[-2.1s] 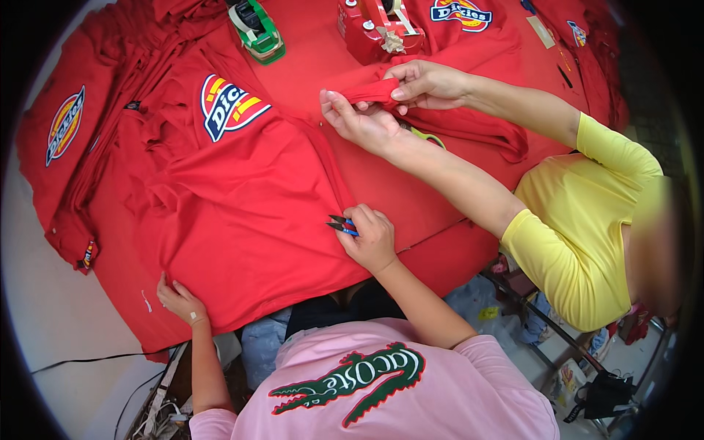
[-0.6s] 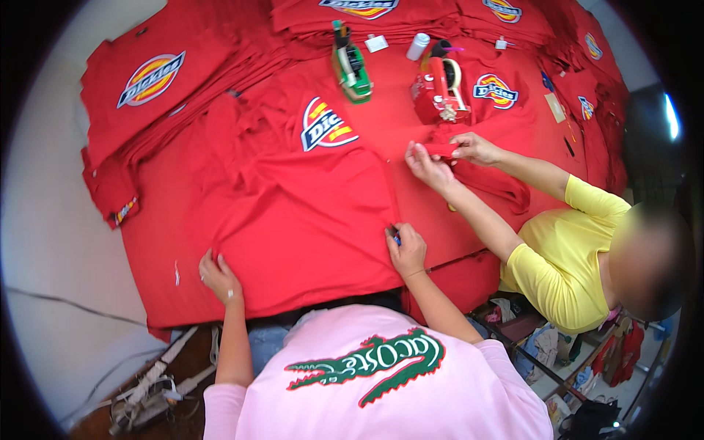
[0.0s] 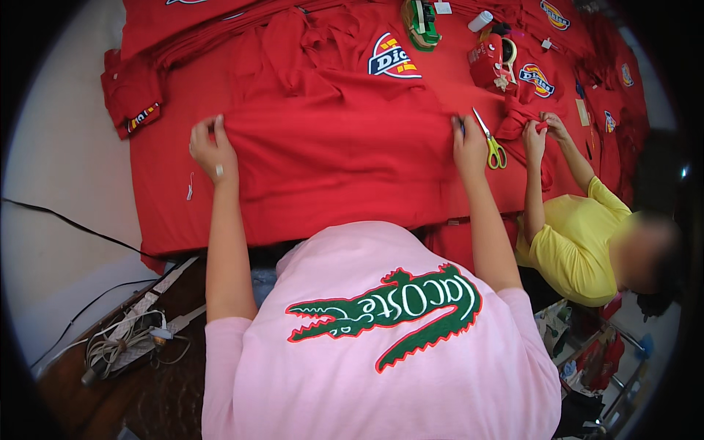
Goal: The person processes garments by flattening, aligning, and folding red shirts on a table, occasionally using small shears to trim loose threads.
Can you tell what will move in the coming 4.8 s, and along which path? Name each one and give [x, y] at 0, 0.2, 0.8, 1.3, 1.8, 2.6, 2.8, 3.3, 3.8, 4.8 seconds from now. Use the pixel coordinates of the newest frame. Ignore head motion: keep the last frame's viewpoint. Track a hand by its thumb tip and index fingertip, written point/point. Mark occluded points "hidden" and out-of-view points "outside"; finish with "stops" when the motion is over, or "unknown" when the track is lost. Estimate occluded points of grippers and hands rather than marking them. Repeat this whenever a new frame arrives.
red sleeveless Dickies shirt: [330, 126] [338, 115] [346, 119] [342, 112] [338, 110] [337, 110] [337, 109] [336, 111] [342, 107] [341, 29]
small blue thread snips: [461, 129] [458, 107] [381, 174] [377, 170] [371, 161] [369, 160] [369, 158] [457, 148] [470, 163] [470, 163]
left hand: [222, 120]/[219, 121] [238, 112]/[237, 106] unknown
right hand: [457, 123]/[461, 125] [450, 107]/[449, 106] [382, 177]/[378, 166] [371, 169]/[372, 159] [363, 165]/[373, 152] [356, 166]/[361, 160] [357, 163]/[360, 160] [454, 145]/[457, 153] [376, 141]/[383, 104] unknown

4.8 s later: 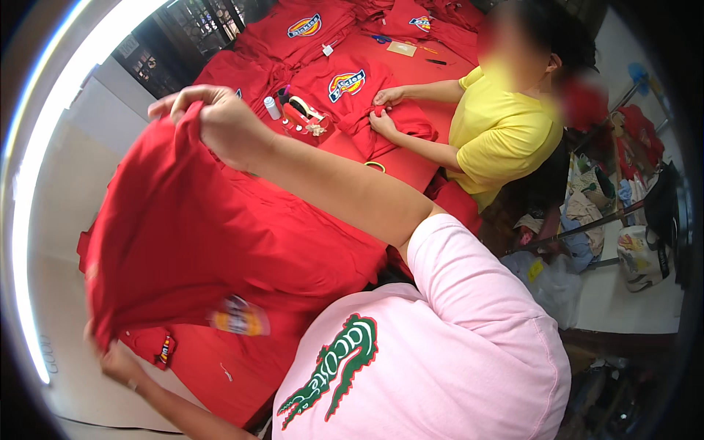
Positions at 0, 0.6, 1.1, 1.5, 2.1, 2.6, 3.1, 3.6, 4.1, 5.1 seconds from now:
red sleeveless Dickies shirt: [198, 236] [260, 258] stops
small blue thread snips: [360, 201] [360, 201] [360, 201] [360, 201] [357, 205] [340, 155] [365, 120] [363, 120] [340, 147] [347, 205]
left hand: [110, 340]/[96, 323] [246, 350]/[235, 334] [291, 215]/[270, 210] [293, 217]/[272, 213] stops
right hand: [173, 130]/[169, 132] [337, 230]/[330, 236] [376, 177]/[373, 173] [355, 140]/[351, 133] [367, 210]/[368, 203] [352, 157]/[349, 150] [372, 120]/[370, 116] [369, 120]/[367, 116] [352, 149]/[347, 140] [348, 209]/[353, 202]

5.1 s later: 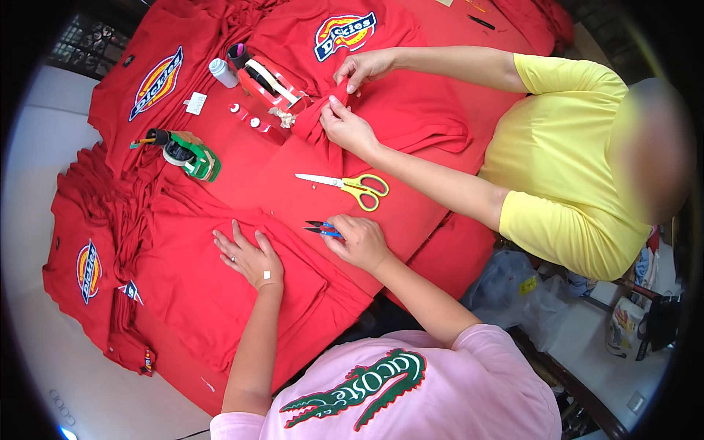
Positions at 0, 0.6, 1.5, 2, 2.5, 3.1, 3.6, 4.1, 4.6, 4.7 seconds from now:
small blue thread snips: [326, 229] [325, 229] [325, 229] [325, 227] [326, 227] [328, 224] [336, 212] [331, 207] [332, 216] [332, 216]
right hand: [327, 236]/[334, 226] [327, 235]/[335, 226] [327, 233]/[335, 225] [327, 232]/[335, 226] [328, 232]/[336, 225] [329, 229]/[335, 220] [338, 214]/[341, 203] [337, 205]/[338, 187] [236, 341]/[215, 333] [237, 357]/[213, 353]

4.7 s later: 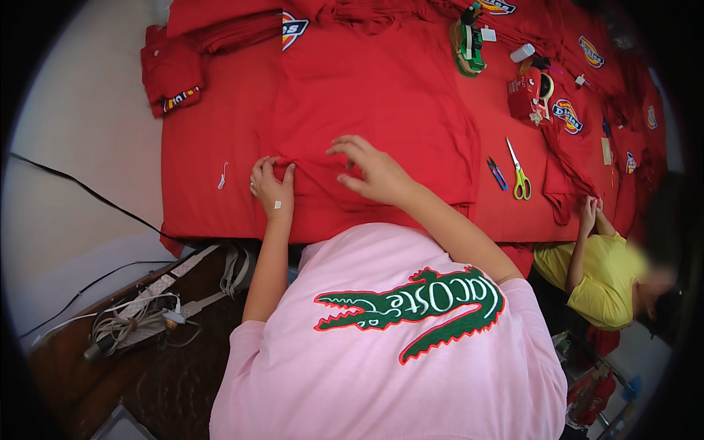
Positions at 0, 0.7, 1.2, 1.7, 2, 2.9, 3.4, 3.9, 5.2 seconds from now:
red sleeveless Dickies shirt: [368, 115] [522, 100] outside [379, 104] [372, 120] [365, 127] stops
left hand: [290, 167]/[279, 163] [382, 183]/[377, 167] unknown

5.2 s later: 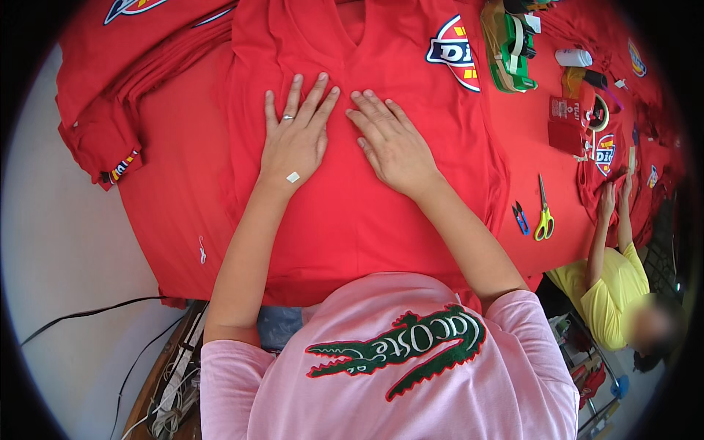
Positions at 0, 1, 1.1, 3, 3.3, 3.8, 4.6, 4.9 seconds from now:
red sleeveless Dickies shirt: [357, 148] [357, 148] [357, 148] [456, 391] [646, 351] [384, 244] [377, 200] [377, 193]
left hand: [323, 122]/[333, 91] [318, 248]/[304, 217] [316, 256]/[301, 227] unknown
right hand: [364, 135]/[361, 108] [434, 230]/[446, 201] [438, 234]/[451, 206] unknown

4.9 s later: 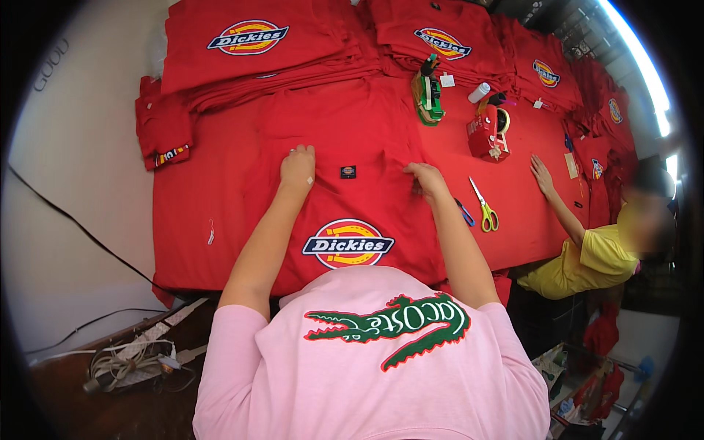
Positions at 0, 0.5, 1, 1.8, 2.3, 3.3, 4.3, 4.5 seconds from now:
red sleeveless Dickies shirt: [352, 225] [350, 227] [362, 228] [360, 230] [356, 237] [354, 202] [344, 201] [344, 201]
left hand: [307, 162]/[305, 153] [276, 181]/[282, 179] [239, 198]/[266, 195] [226, 197]/[261, 202] [203, 160]/[257, 154] [151, 128]/[241, 101] [323, 154]/[330, 130] [329, 156]/[335, 131]
right hand: [405, 165]/[407, 169] [433, 161]/[415, 164] [466, 178]/[458, 172] [458, 164]/[435, 168] [494, 160]/[456, 151] [538, 127]/[463, 106] [348, 148]/[348, 135] [345, 148]/[343, 140]

